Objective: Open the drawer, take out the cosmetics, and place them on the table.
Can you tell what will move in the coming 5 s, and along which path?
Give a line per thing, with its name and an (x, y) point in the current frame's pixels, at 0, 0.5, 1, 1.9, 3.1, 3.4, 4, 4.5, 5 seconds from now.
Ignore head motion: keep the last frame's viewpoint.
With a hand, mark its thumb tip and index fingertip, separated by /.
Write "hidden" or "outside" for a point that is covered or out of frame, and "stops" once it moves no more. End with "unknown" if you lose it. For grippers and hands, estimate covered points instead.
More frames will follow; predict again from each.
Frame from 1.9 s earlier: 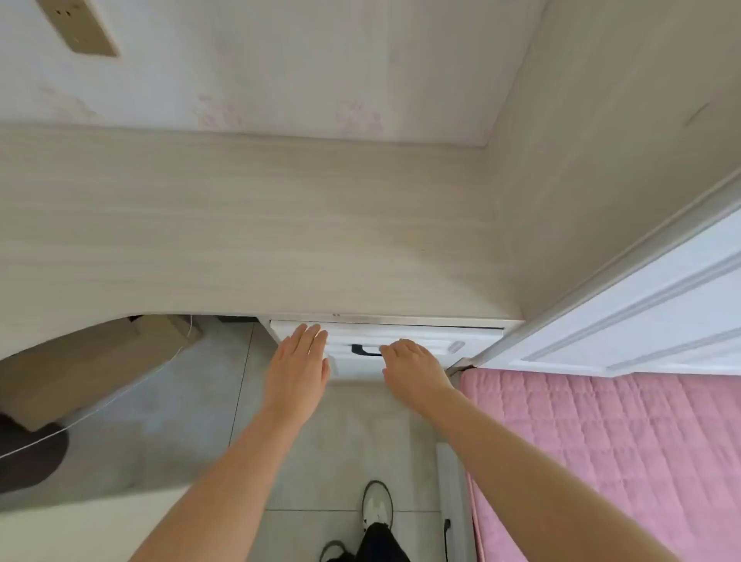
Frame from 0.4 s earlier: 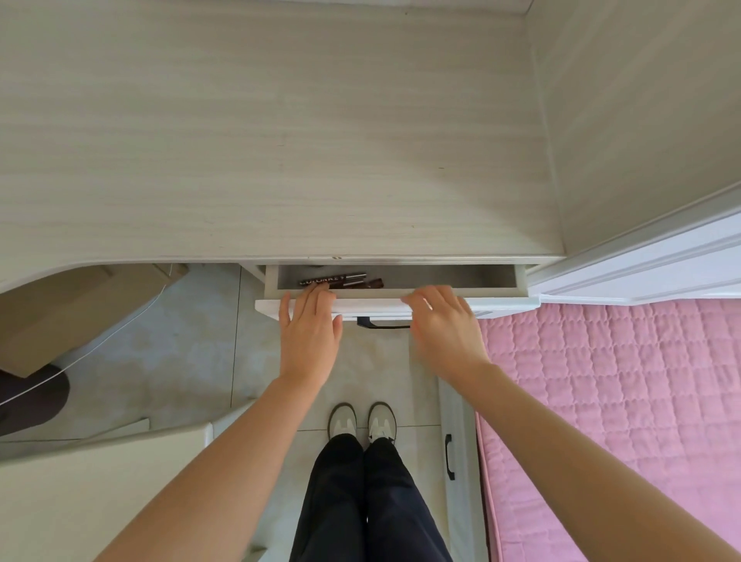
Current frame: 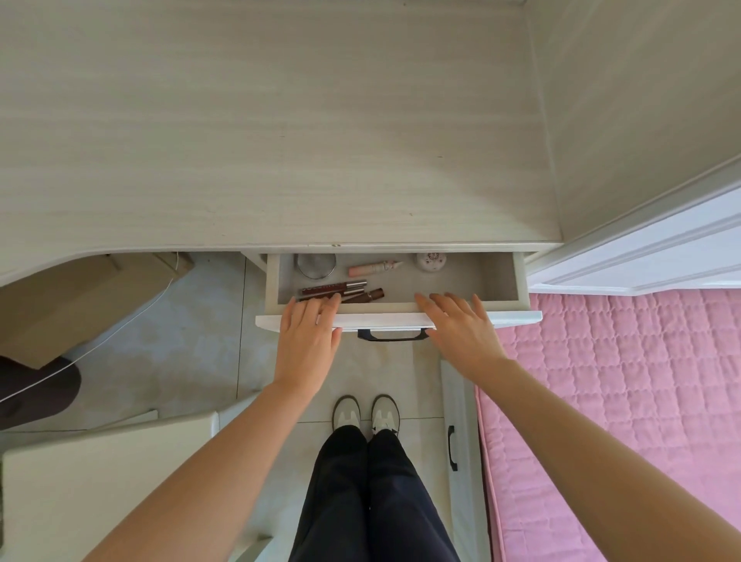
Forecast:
white wooden drawer with black handle: (394, 297) (397, 321) (397, 352) (399, 363) stops
round silver compact with ring: (315, 264) (315, 264) (315, 264) (315, 264) (330, 353) (335, 349) (310, 293) (230, 170) (229, 111)
blue and gold ornate compact: hidden (398, 306) (398, 306) (398, 306) (385, 316) (396, 321) (391, 290) (329, 176) (295, 114)
left hand: (333, 330)/(330, 299) (333, 389)/(338, 356) (330, 449)/(340, 411) (328, 363)/(330, 349) (334, 365)/(322, 338) (341, 350)/(323, 328) (314, 283)/(288, 273) (226, 153)/(215, 144) (228, 94)/(218, 81)
right hand: (437, 341)/(427, 302) (451, 399)/(430, 358) (455, 455)/(433, 414) (420, 352)/(419, 333) (389, 323)/(392, 300) (399, 326)/(396, 299) (390, 290)/(395, 259) (332, 183)/(336, 148) (304, 118)/(302, 84)

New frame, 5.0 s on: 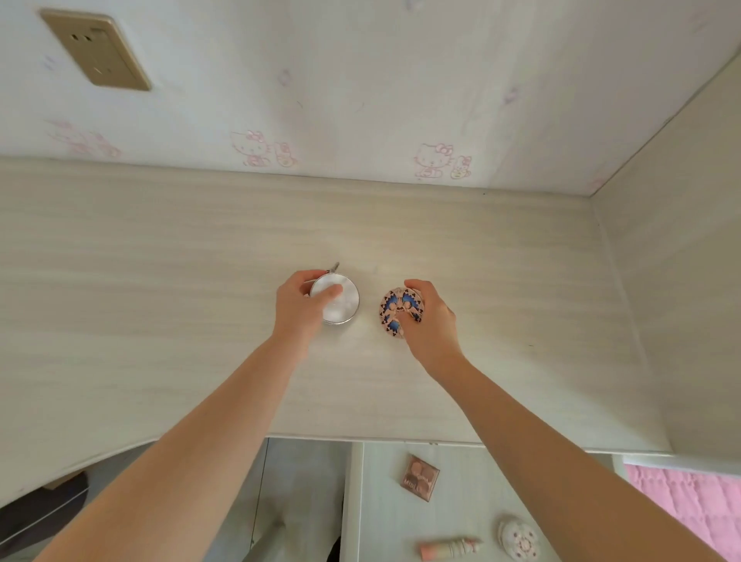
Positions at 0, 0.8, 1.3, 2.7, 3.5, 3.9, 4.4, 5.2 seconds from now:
round silver compact with ring: (336, 299) (353, 295) (360, 288) (353, 279) stops
blue and gold ornate compact: (402, 311) (403, 297) (402, 294) (406, 283) stops
square brown eyeshadow palette: (420, 477) (420, 477) (420, 477) (420, 477) (421, 476) (430, 480) (424, 503) (404, 485)
small white floral round case: (519, 539) (519, 539) (519, 539) hidden (520, 538) (517, 542) (521, 557) (492, 491)
left hand: (339, 287)/(329, 272) (357, 282)/(351, 268) (368, 307)/(366, 290) (442, 511)/(442, 483) (423, 483)/(405, 455) (433, 492)/(417, 472) (427, 514)/(418, 478) (409, 486)/(390, 456)
right hand: (407, 312)/(407, 280) (409, 294)/(415, 269) (397, 316)/(403, 290) (501, 519)/(501, 477) (516, 542)/(527, 517) (510, 549)/(527, 525) outside/(522, 530) (477, 491)/(492, 453)

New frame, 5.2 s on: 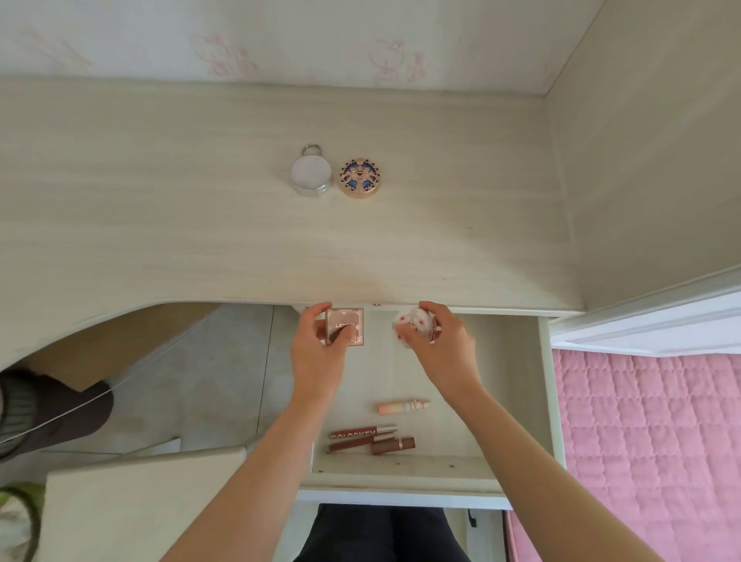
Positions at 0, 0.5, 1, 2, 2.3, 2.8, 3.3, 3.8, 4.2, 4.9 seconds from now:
square brown eyeshadow palette: (345, 327) (312, 247) (315, 244) (317, 226) (317, 215) stops
small white floral round case: (415, 326) (365, 250) (362, 244) (356, 223) (355, 211) stops
red Colorkey lip gloss tube: (361, 432) (361, 432) (361, 432) (361, 432) (361, 432) (361, 432) (361, 432) (361, 432) (375, 428) (371, 416)
left hand: (349, 327)/(334, 305) (317, 248)/(302, 225) (321, 241)/(305, 223) (325, 241)/(324, 223) (325, 231)/(323, 211) (327, 243)/(323, 222) (343, 358)/(347, 341) (367, 426)/(372, 409) (367, 426)/(369, 413) (364, 416)/(364, 409)
right hand: (401, 323)/(419, 301) (351, 246)/(379, 227) (350, 239)/(367, 229) (347, 235)/(365, 201) (343, 221)/(363, 189) (356, 238)/(375, 206) (396, 350)/(397, 319) (410, 418)/(408, 392) (409, 418)/(400, 392) (420, 407)/(405, 386)

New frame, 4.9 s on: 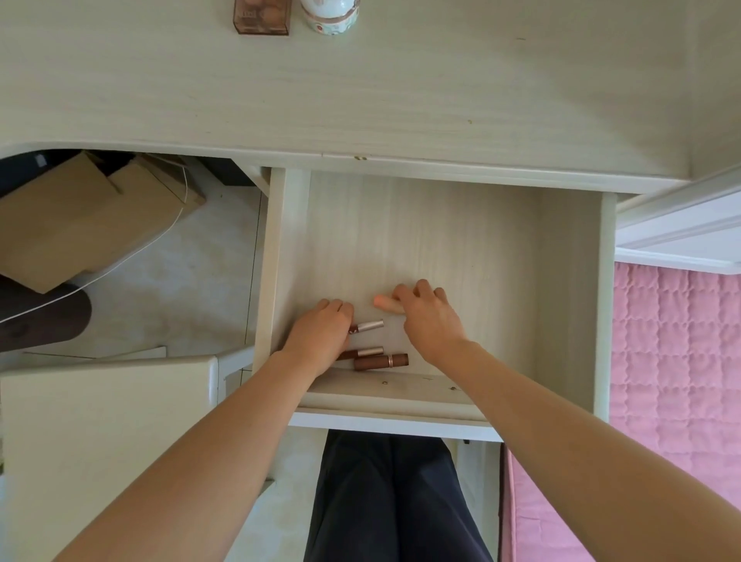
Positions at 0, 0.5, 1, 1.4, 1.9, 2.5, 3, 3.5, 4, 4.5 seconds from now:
red Colorkey lip gloss tube: (357, 328) (351, 310) (354, 331) (354, 348) (364, 309) (397, 266) (413, 76) outside stops
brown Colorkey lip gloss tube: (353, 353) (353, 353) (356, 354) (354, 359) (367, 315) (410, 278) (427, 110) (423, 12) (423, 13) (421, 1)
pink and cream lip gloss tube: (396, 306) (399, 329) (392, 345) (396, 353) (429, 335) (495, 265) (497, 99) outside outside outside
brown lipstick with gold band: (381, 362) (381, 362) (380, 365) (388, 368) (419, 343) (478, 279) (476, 102) outside outside outside
left hand: (346, 326)/(347, 318) (343, 328)/(347, 322) (353, 362)/(348, 346) (350, 361)/(349, 356) (367, 320)/(365, 330) (415, 258)/(417, 269) (432, 81)/(424, 106) outside outside (393, 2)/(408, 5)
right hand: (418, 319)/(401, 293) (402, 338)/(405, 331) (389, 368)/(395, 351) (396, 370)/(397, 359) (431, 345)/(429, 334) (484, 281)/(484, 273) (480, 105)/(482, 101) outside outside outside

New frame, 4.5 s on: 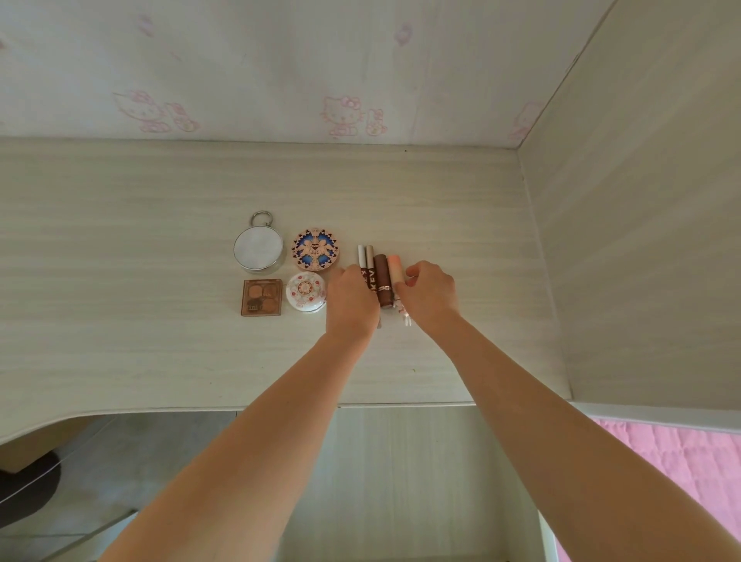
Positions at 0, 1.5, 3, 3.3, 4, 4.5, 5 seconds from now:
white wooden drawer with black handle: (399, 501) (399, 501) (402, 462) (400, 446) (402, 449) (401, 447) (398, 428)
red Colorkey lip gloss tube: (364, 272) (364, 288) stops
left hand: (354, 290)/(364, 287) outside (361, 547)/(378, 509) (361, 510)/(377, 476) (358, 506)/(363, 487) (326, 457)/(327, 467) (327, 431)/(331, 437)
right hand: (404, 279)/(408, 271) outside (477, 561)/(446, 511) (471, 522)/(443, 478) (479, 495)/(462, 470) (485, 461)/(482, 469) (477, 435)/(473, 431)

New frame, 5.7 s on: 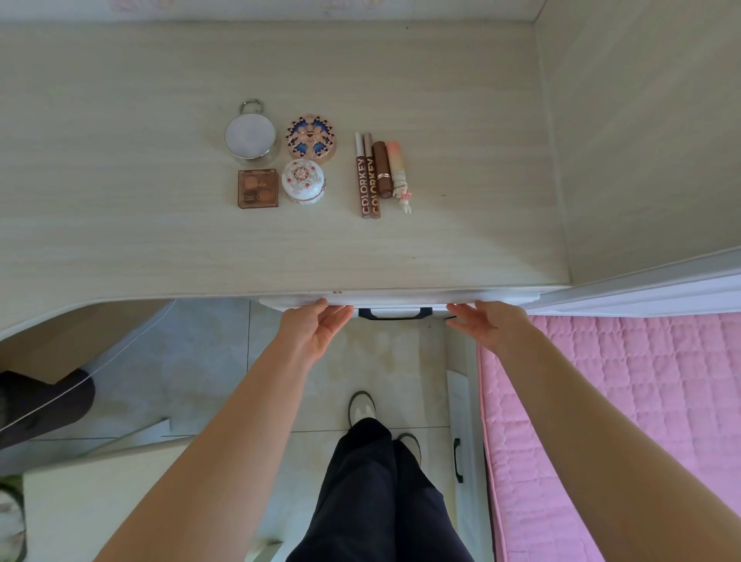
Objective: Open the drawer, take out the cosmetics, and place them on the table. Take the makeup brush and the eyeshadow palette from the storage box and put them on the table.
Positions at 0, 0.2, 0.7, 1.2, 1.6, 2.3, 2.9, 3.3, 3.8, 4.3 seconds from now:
left hand: (329, 303)/(336, 301) (329, 299)/(336, 296) (334, 326)/(329, 307) (417, 437)/(421, 408) (451, 517)/(466, 484) outside outside outside outside outside
right hand: (482, 312)/(470, 306) (486, 308)/(470, 301) (465, 322)/(472, 313) (502, 462)/(503, 428) (507, 558)/(538, 529) outside outside outside outside outside

